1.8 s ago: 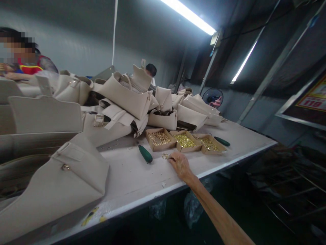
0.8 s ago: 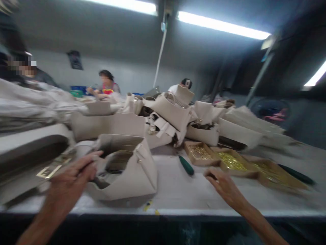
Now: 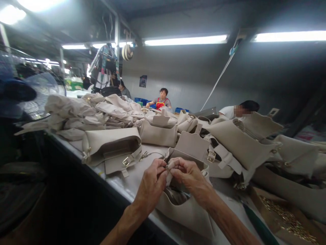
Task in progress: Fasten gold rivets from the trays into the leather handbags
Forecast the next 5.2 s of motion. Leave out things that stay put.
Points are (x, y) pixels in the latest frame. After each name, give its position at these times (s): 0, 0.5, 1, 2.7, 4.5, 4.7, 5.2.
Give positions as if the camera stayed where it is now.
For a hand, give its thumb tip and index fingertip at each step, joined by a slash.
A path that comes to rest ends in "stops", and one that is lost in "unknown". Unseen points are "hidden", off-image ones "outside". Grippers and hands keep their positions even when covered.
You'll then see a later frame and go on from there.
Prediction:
beige leather handbag: (186, 197) (185, 197) (181, 193) (191, 196) (186, 198) (185, 197) (184, 195)
left hand: (167, 170)/(168, 168) (165, 169)/(166, 168) (148, 176)/(155, 167) (165, 158)/(162, 167) (161, 158)/(160, 160) stops
right hand: (171, 172)/(169, 172) (167, 167)/(167, 168) (169, 167)/(167, 169) (173, 166)/(172, 167) (172, 165)/(169, 166) (169, 163)/(165, 164) (167, 162)/(166, 163)

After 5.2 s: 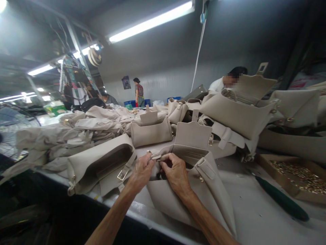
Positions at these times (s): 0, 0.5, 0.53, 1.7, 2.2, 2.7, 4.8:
beige leather handbag: (188, 192) (190, 193) (190, 193) (183, 203) (182, 223) (172, 221) (175, 240)
green-handled tool: (281, 199) (281, 199) (281, 199) (281, 199) (281, 199) (267, 188) (224, 190)
right hand: (162, 162)/(160, 163) (161, 162)/(162, 164) (161, 162)/(162, 164) (202, 134)/(205, 139) (203, 169)/(211, 176) (266, 192)/(262, 186) (220, 194)/(206, 181)

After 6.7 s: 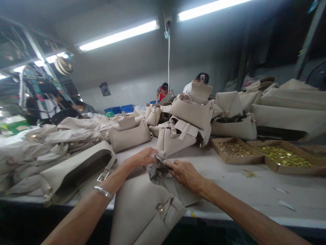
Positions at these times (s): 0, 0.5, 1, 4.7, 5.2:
beige leather handbag: (144, 201) (143, 195) (158, 206) hidden (155, 178)
green-handled tool: (171, 167) (214, 148) hidden (219, 172) (219, 172)
right hand: (171, 171)/(163, 162) (209, 151)/(201, 146) (192, 165)/(188, 154) (227, 153)/(230, 152) unknown

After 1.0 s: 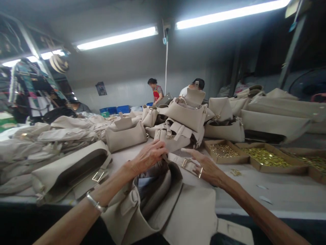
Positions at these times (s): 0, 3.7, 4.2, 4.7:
beige leather handbag: (153, 201) hidden (151, 175) (150, 176)
right hand: (186, 163)/(182, 154) (219, 154)/(221, 153) unknown

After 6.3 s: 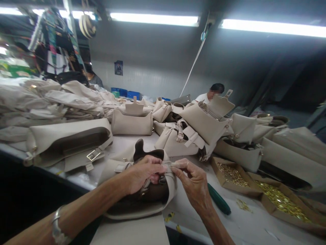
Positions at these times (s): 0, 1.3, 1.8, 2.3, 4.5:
beige leather handbag: (140, 191) (144, 172) (146, 170) (148, 174) (151, 177)
left hand: (172, 169)/(165, 172) (173, 158)/(162, 162) (168, 162)/(163, 162) (170, 157)/(162, 160) (164, 157)/(158, 161)

